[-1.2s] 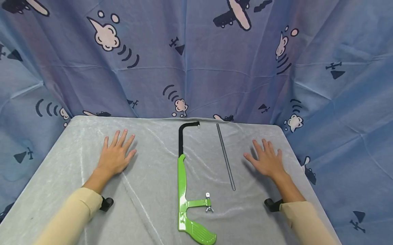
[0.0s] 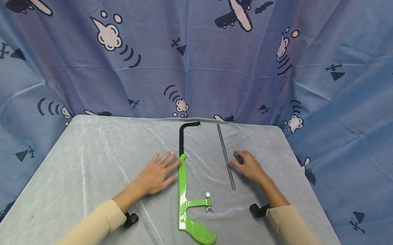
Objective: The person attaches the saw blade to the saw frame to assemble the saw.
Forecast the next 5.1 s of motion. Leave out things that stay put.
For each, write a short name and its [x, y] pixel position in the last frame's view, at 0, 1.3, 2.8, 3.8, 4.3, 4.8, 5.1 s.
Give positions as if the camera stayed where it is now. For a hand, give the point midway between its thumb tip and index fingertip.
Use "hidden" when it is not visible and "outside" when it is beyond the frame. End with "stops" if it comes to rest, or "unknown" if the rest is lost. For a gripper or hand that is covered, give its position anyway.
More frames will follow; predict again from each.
metal hacksaw blade: [226, 156] [226, 156] [225, 156] [223, 156] [221, 157] [214, 157] [212, 158]
left hand: [186, 168] [207, 200] [206, 204] [203, 205] stops
right hand: [238, 157] [234, 161] [232, 160] [232, 159] [229, 160] [223, 161] [220, 161]

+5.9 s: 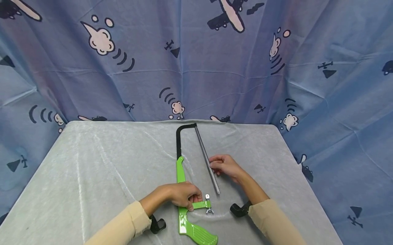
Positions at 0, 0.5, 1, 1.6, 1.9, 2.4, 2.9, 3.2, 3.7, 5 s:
right hand: [216, 163] [214, 164] [213, 165] [210, 165] [210, 166] [210, 166] [216, 180] [219, 197] [220, 210] [220, 210]

